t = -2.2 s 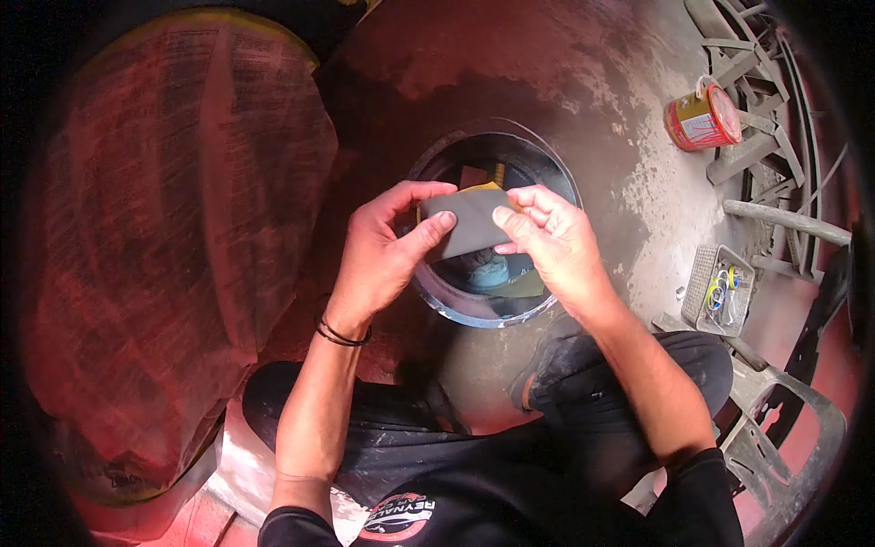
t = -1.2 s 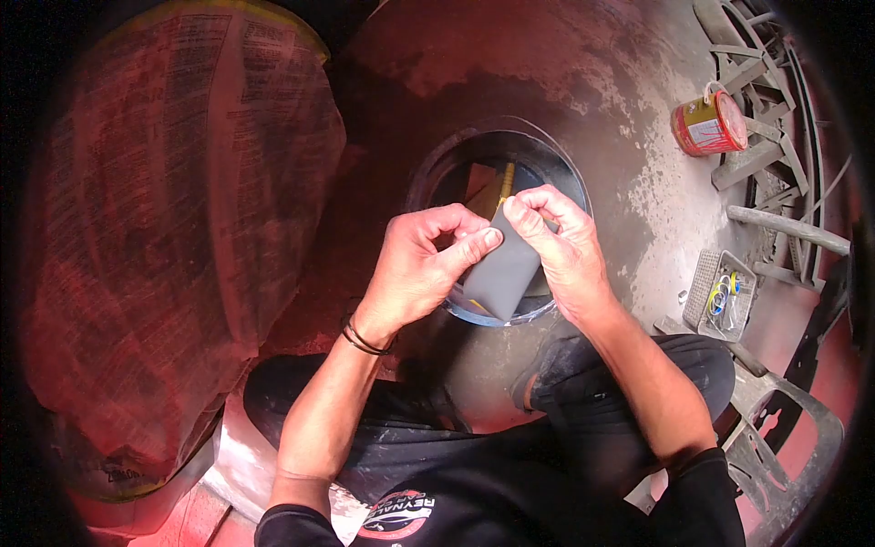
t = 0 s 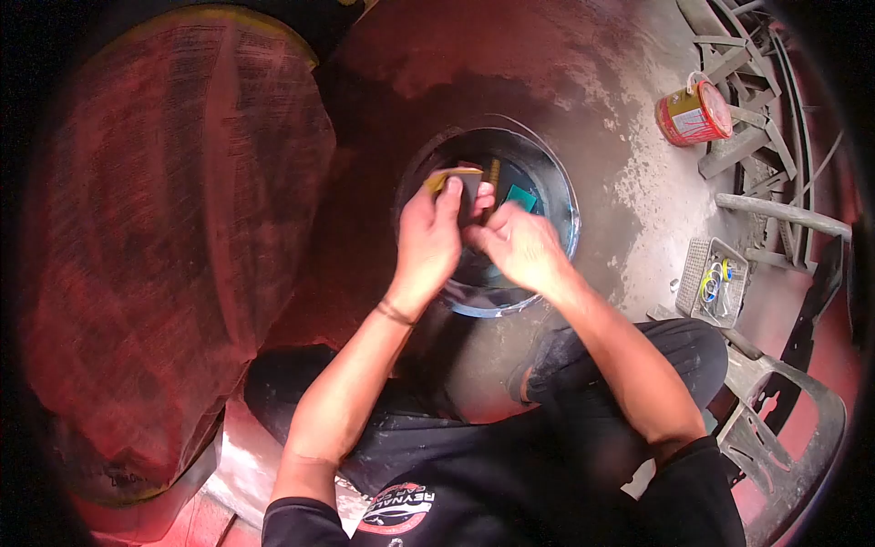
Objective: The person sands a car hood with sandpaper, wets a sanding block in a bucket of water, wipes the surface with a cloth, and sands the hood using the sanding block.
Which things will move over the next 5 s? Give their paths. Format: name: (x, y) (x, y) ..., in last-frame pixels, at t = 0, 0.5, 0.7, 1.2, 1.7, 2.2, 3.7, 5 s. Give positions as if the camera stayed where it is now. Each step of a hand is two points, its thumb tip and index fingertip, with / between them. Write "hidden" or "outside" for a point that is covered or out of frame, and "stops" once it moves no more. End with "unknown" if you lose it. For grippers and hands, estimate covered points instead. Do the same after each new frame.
gray sandpaper sheet with yellow backing: (459, 191) (458, 186) (457, 184) (447, 194) (435, 183) (437, 178) (436, 145) (473, 134)
green sanding block: (521, 200) (504, 200) (496, 200) (471, 202) (464, 202) (457, 182) (452, 154) (492, 146)
left hand: (462, 180)/(475, 174) (474, 194)/(466, 180) (460, 166)/(475, 174) (431, 189)/(466, 178) (415, 185)/(449, 159) (419, 181)/(446, 149) (458, 182)/(435, 126) (489, 166)/(477, 107)
right hand: (473, 231)/(496, 228) (492, 228)/(495, 210) (507, 200)/(517, 185) (454, 226)/(482, 170) (449, 224)/(475, 176) (444, 216)/(477, 164) (456, 196)/(467, 153) (489, 191)/(489, 154)

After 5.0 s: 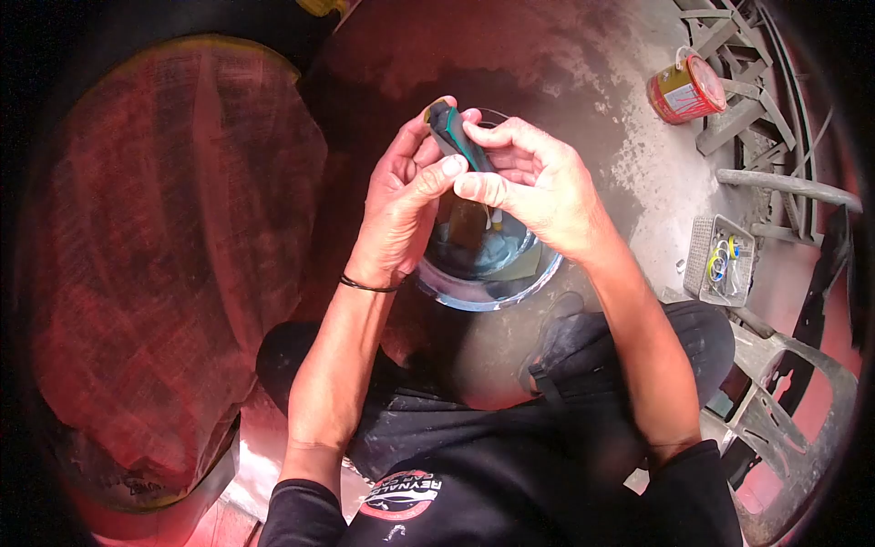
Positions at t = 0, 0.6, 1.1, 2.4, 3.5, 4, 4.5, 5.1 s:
gray sandpaper sheet with yellow backing: (444, 130) (518, 171) (505, 191) hidden hidden hidden hidden hidden
light blue cloth: (500, 250) (499, 244) (469, 204) (637, 184) hidden hidden hidden hidden
left hand: (462, 160)/(449, 102) (470, 250)/(469, 242) (458, 178)/(474, 182) (567, 112)/(555, 109) unknown
right hand: (463, 185)/(464, 148) (535, 159)/(515, 162) (524, 175)/(506, 168) (607, 138)/(545, 134) unknown

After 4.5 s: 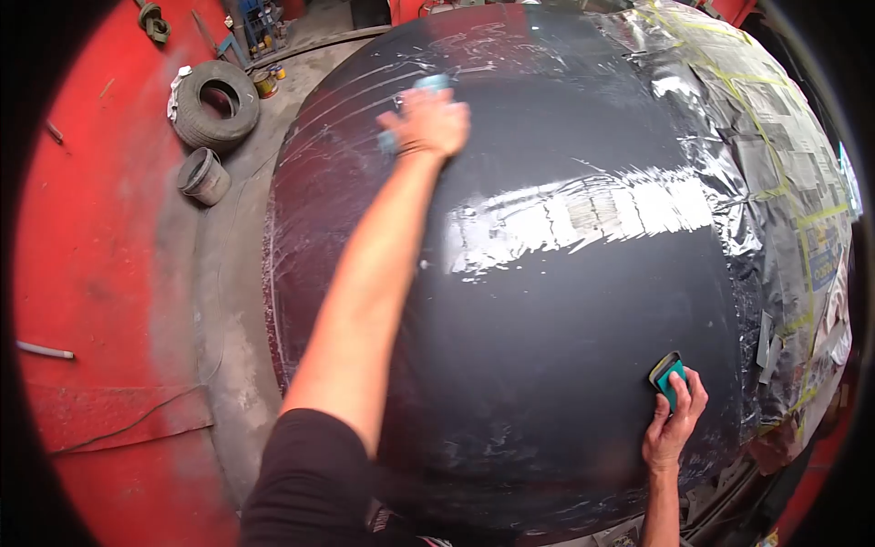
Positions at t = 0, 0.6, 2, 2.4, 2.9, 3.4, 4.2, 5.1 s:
gray sandpaper sheet with yellow backing: (663, 369) (668, 371) (691, 371) (680, 364) (706, 367) (700, 387) outside (257, 415)
green sanding block: (671, 382) (674, 384) (693, 385) (684, 376) (703, 380) (697, 400) outside (260, 428)
light blue cloth: (421, 104) (586, 190) (519, 301) (329, 391) (647, 385) stops
left hand: (461, 111)/(442, 95) (636, 229)/(620, 185) (559, 359)/(538, 305) (371, 375)/(331, 355) (644, 479)/(647, 453) outside unknown
right hand: (665, 397)/(675, 375) (668, 396)/(681, 375) (681, 394)/(700, 377) (673, 389)/(692, 371) (687, 387)/(712, 375) (676, 406)/(703, 393) outside (257, 443)/(265, 424)

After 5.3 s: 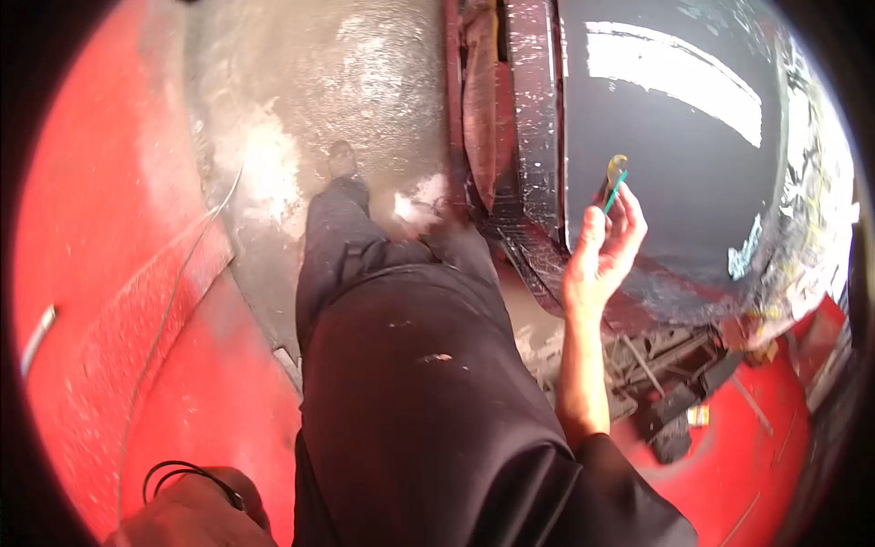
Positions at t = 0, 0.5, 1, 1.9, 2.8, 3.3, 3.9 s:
gray sandpaper sheet with yellow backing: (614, 172) (685, 159) (713, 63) (726, 70) (678, 102) (636, 85) (603, 121)
green sanding block: (615, 190) (680, 169) (705, 65) (721, 69) (672, 96) (629, 74) (598, 110)
right hand: (593, 212)/(625, 190) (665, 164)/(686, 170) (692, 55)/(713, 69) (713, 62)/(728, 78) (664, 80)/(674, 101) (627, 63)/(634, 87) (596, 92)/(600, 116)

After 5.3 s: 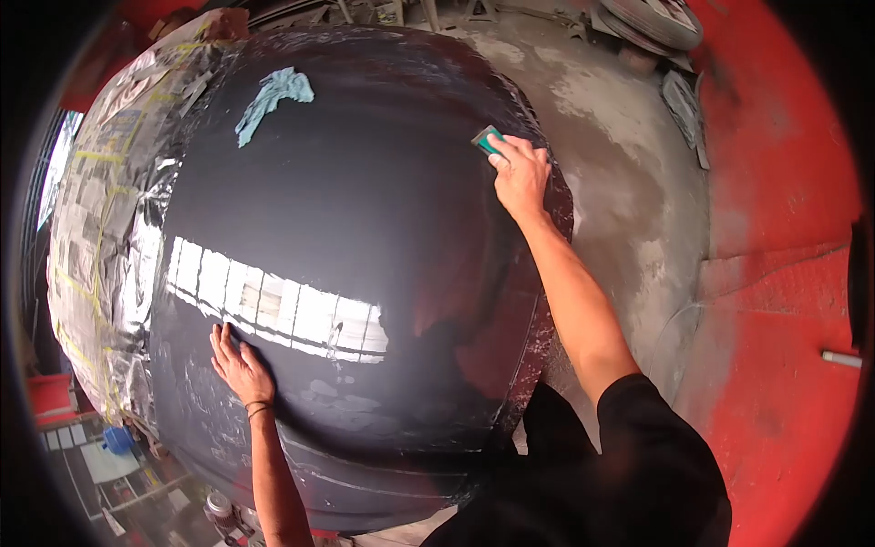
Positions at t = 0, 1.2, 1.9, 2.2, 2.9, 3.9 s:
gray sandpaper sheet with yellow backing: (484, 138) (265, 199) (231, 274) (238, 337) (256, 244) (357, 255)
green sanding block: (492, 144) (273, 200) (237, 269) (239, 330) (263, 241) (368, 258)
left hand: (240, 344)/(223, 323) (244, 346)/(225, 326) (229, 352)/(208, 340) (225, 353)/(205, 342) (228, 348)/(209, 338) (244, 332)/(221, 320)
right hand: (494, 166)/(489, 146) (282, 212)/(271, 199) (256, 271)/(238, 273) (262, 327)/(240, 334) (280, 250)/(265, 245) (380, 279)/(369, 258)

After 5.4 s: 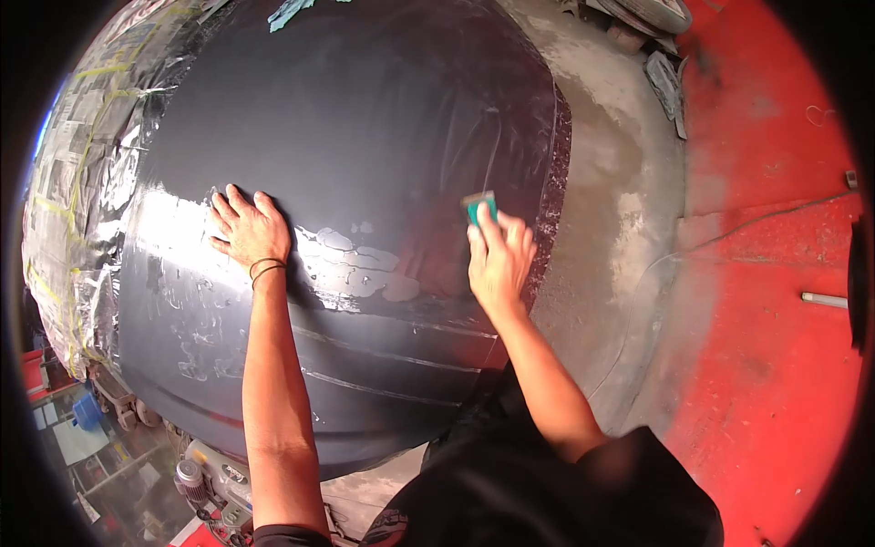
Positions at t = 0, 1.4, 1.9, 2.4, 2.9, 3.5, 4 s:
gray sandpaper sheet with yellow backing: (479, 200) (430, 206) (447, 303) (530, 268) (534, 222) (488, 256) (483, 207)
green sanding block: (483, 212) (449, 212) (484, 295) (570, 221) (531, 253) (491, 263) (490, 212)
left hand: (258, 194)/(227, 187) (258, 192)/(226, 186) (380, 268)/(429, 251) (494, 264)/(507, 229) (496, 246)/(508, 214) (470, 263)/(464, 240) (366, 196)/(358, 187)
right hand: (475, 218)/(484, 193) (446, 227)/(449, 199) (493, 308)/(473, 268) (567, 256)/(566, 202) (518, 271)/(537, 234) (492, 291)/(481, 259) (487, 234)/(494, 206)

